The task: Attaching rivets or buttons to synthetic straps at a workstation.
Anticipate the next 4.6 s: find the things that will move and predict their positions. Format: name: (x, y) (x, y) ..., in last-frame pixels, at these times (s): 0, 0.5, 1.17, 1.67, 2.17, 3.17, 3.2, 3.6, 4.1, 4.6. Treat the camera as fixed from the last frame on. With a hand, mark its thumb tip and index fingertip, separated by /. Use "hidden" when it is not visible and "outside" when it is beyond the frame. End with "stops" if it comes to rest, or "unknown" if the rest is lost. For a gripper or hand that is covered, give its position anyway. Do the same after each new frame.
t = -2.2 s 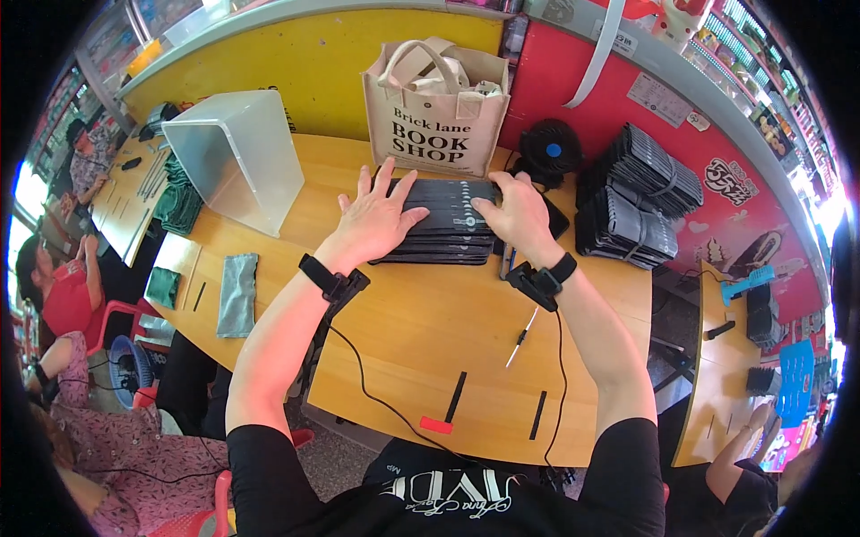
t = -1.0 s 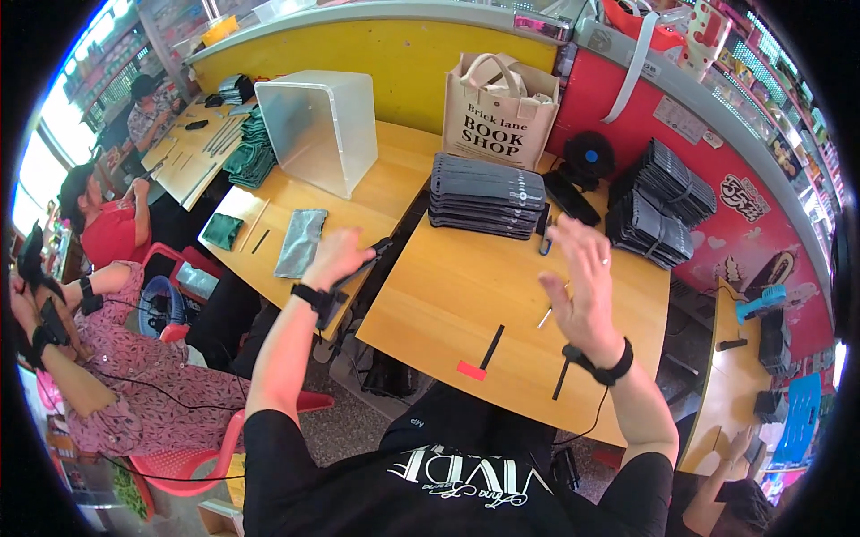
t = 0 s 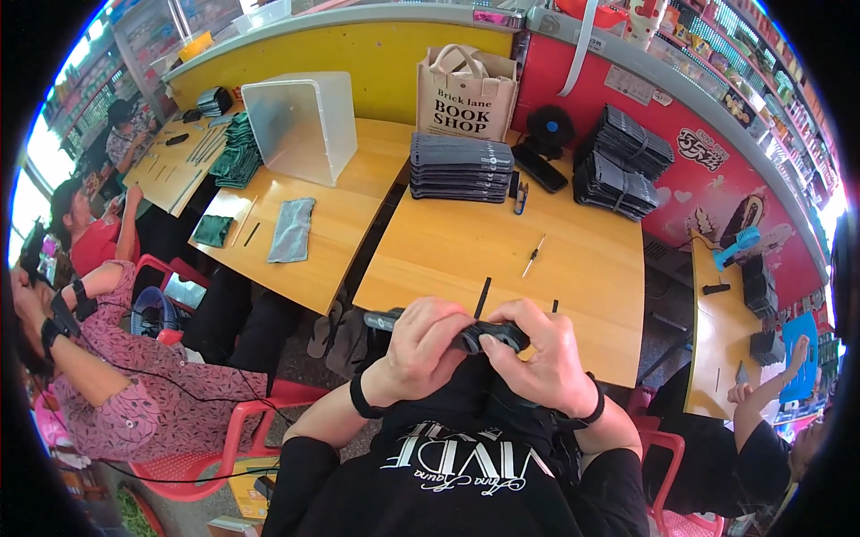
bundle of dark gray straps: (464, 333) (484, 360) (453, 372) (523, 298) (475, 326) (487, 320) (475, 302) (475, 304) (474, 277) (307, 197)
bundle of dark gray straps: hidden hidden hidden hidden hidden (493, 326) (493, 326) (489, 319) (497, 326) (568, 293)
left hand: (463, 346)/(468, 315) (509, 389)/(500, 342) (538, 449)/(536, 429) (450, 308)/(438, 268) (449, 274)/(451, 247) (461, 267)/(478, 282) (444, 256)/(463, 271) (468, 264)/(486, 266) (480, 272)/(486, 272) (324, 189)/(330, 173)
right hand: (491, 335)/(496, 313) (524, 355)/(522, 330) (534, 426)/(547, 407) (533, 394)/(535, 399) (502, 398)/(523, 338) (498, 316)/(517, 327) (504, 316)/(522, 329) (507, 312)/(510, 308) (515, 314)/(516, 311) (645, 318)/(636, 315)

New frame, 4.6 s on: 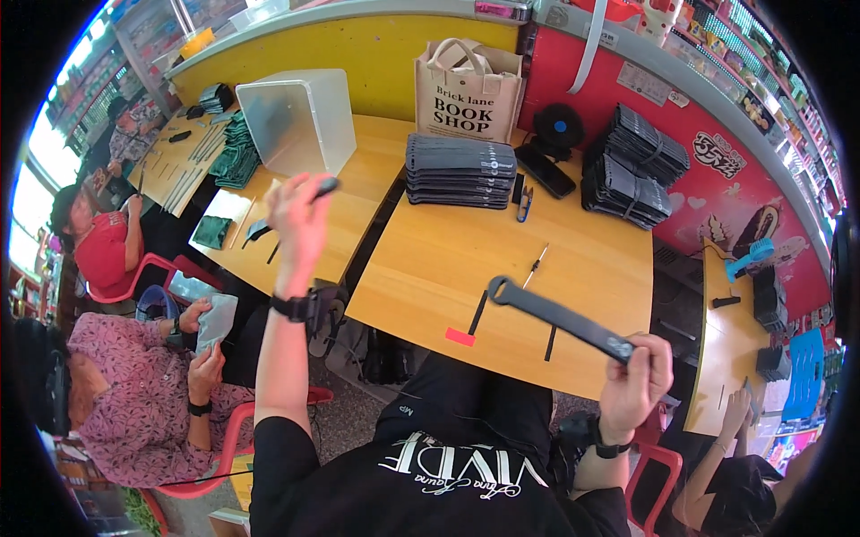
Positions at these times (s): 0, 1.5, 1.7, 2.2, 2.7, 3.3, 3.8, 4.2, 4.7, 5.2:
bundle of dark gray straps: (293, 208) (341, 224) stops
bundle of dark gray straps: (562, 317) (513, 372) (502, 359) (470, 336) (489, 345) (499, 347) (496, 346) (501, 332) stops
thin metal pick tool: (535, 266) (535, 266) (535, 266) (541, 291) (525, 327) (528, 324) (523, 325) (523, 328) (531, 330) (522, 341)
left hand: (312, 198)/(317, 181) (499, 392)/(502, 366) (499, 372)/(508, 359) (478, 316)/(493, 317) (493, 315)/(509, 323) (505, 319)/(516, 326) (504, 320)/(516, 326) (507, 334)/(514, 338) (507, 340)/(511, 344) (508, 341)/(511, 346)
right hand: (643, 348)/(634, 344) (538, 364)/(539, 357) (526, 336)/(521, 324) (534, 287)/(536, 275) (529, 342)/(521, 327) (535, 344)/(532, 325) (531, 354)/(530, 326) (530, 357)/(532, 327) (534, 350)/(538, 324) (521, 344)/(530, 330)

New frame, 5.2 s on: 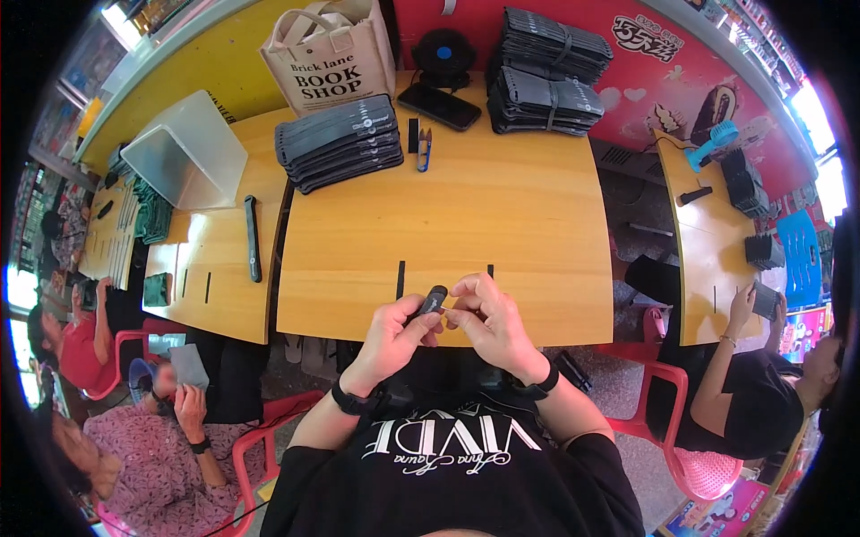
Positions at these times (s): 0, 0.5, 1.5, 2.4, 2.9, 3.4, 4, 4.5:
bundle of dark gray straps: (429, 306) (430, 330) (413, 327) (397, 345) (245, 294) (332, 310) (385, 323) (394, 331)
thin metal pick tool: (447, 311) (455, 331) hidden hidden hidden (556, 197) (470, 239) (406, 302)
gray strap with white logo: hidden hidden hidden hidden (460, 324) (499, 205) (492, 219) (492, 219)
left hand: (435, 313)/(442, 317) (442, 339)/(441, 331) (426, 306)/(442, 309) (409, 321)/(429, 310) (192, 288)/(199, 279) (304, 266)/(331, 254) (369, 271)/(401, 262) (380, 285)/(412, 283)
right hand: (452, 312)/(457, 294) (459, 333)/(470, 307) (445, 315)/(456, 312) (422, 327)/(439, 321) (562, 348)/(569, 361) (546, 202)/(555, 219) (486, 254)/(475, 235) (432, 310)/(419, 292)

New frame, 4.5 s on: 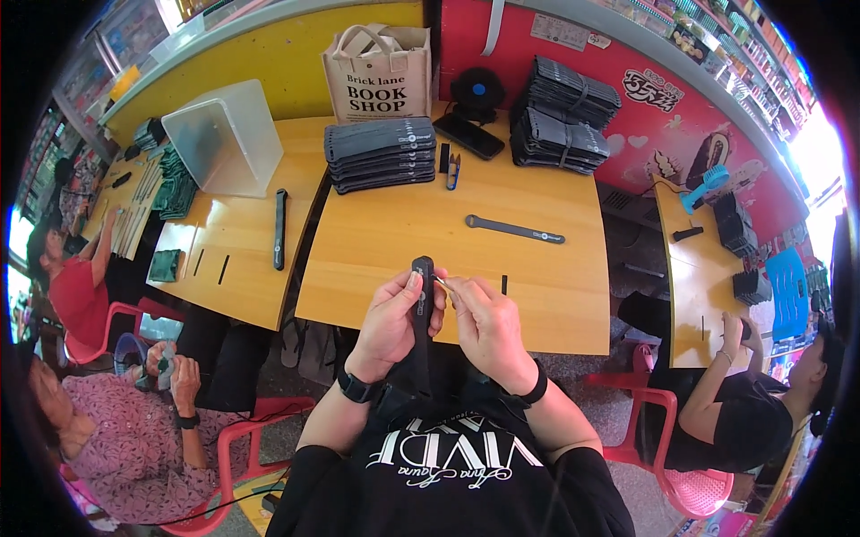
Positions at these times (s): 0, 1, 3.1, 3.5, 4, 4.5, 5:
bundle of dark gray straps: (422, 317) (431, 307) (403, 306) (411, 316) (265, 298) (361, 295) (396, 297)
thin metal pick tool: (443, 283) (449, 291) (434, 310) (480, 273) (529, 233) (561, 206) (566, 207)
gray strap with white logo: hidden hidden (417, 296) (423, 308) (473, 288) (517, 212) (513, 214)
left hand: (415, 272)/(442, 275) (432, 292)/(452, 282) (384, 254)/(401, 255) (405, 279)/(419, 275) (216, 268)/(230, 256) (333, 244)/(352, 242) (383, 256)/(403, 255)
right hand: (458, 301)/(449, 282) (467, 321)/(458, 289) (434, 324)/(447, 317) (439, 315)/(442, 303) (552, 295)/(561, 305) (553, 209)/(557, 217) (559, 217)/(560, 211)

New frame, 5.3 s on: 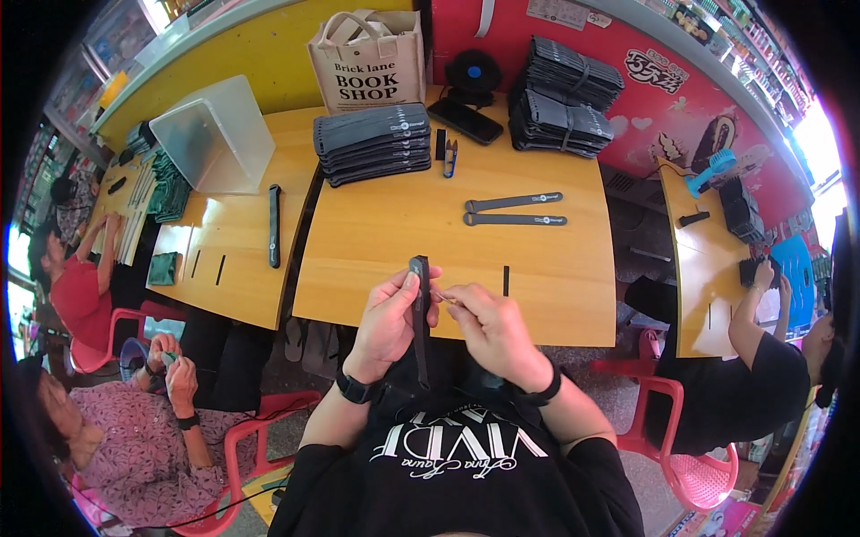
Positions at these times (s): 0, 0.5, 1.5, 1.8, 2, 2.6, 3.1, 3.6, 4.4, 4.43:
bundle of dark gray straps: (421, 317) (425, 327) (433, 309) (435, 314) (421, 345) (423, 342) (418, 324) (411, 325) (333, 305) (337, 306)
gray strap with white logo: hidden hidden hidden hidden hidden hidden (427, 307) (425, 316) (569, 261) (570, 262)
left hand: (412, 273)/(436, 271) (418, 285)/(442, 286) (436, 319)/(431, 313) (443, 314)/(449, 319) (447, 323)/(461, 331) (439, 310)/(453, 305) (403, 277)/(416, 274) (404, 280)/(419, 276) (287, 253)/(307, 247) (294, 252)/(314, 246)
right hand: (459, 305)/(449, 294) (458, 309)/(453, 302) (477, 320)/(465, 304) (465, 322)/(476, 316) (464, 326)/(485, 326) (457, 315)/(479, 318) (439, 314)/(459, 329) (431, 322)/(438, 313) (610, 260)/(614, 269) (608, 258)/(611, 267)

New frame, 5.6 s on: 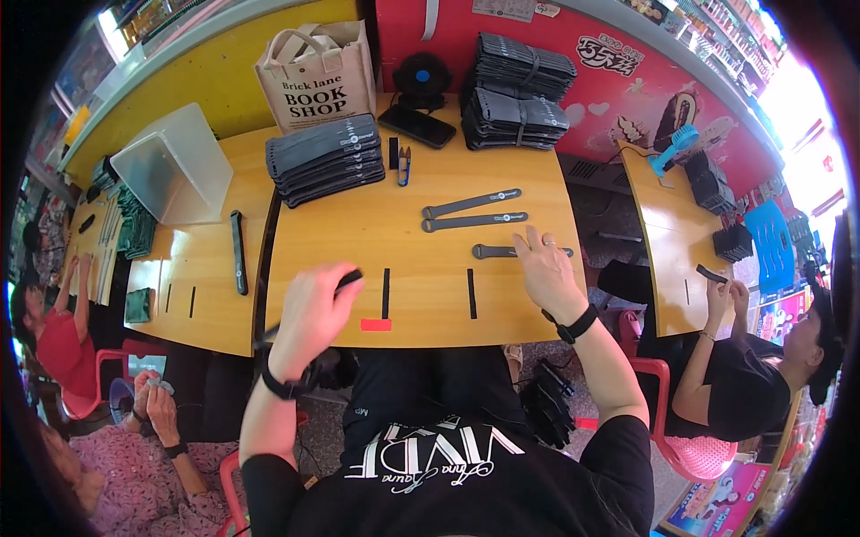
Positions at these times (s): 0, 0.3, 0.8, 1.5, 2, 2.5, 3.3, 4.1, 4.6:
bundle of dark gray straps: (320, 298) (368, 230) (379, 211) (399, 220) (380, 306) (375, 342) (389, 337) (403, 319) (391, 346)
thin metal pick tool: hidden hidden hidden hidden hidden (389, 312) (405, 305) hidden hidden
gray strap with white logo: (474, 220) (476, 221) (492, 220) (504, 222) stops
gray strap with white logo: (472, 203) (472, 203) (478, 198) (496, 196) stops
left hand: (361, 282)/(357, 275) (423, 225)/(416, 221) (421, 203)/(423, 204) (455, 219)/(450, 213) (406, 259)/(409, 256) (360, 294)/(387, 292) (376, 296)/(402, 296) (406, 320)/(411, 314) (421, 333)/(432, 329)
right hand: (527, 259)/(519, 235) (503, 240)/(497, 224) (518, 245)/(514, 229) (539, 274)/(533, 248) (518, 291)/(508, 269) (406, 321)/(395, 311) (420, 321)/(412, 310) (440, 320)/(437, 311) (432, 326)/(451, 330)

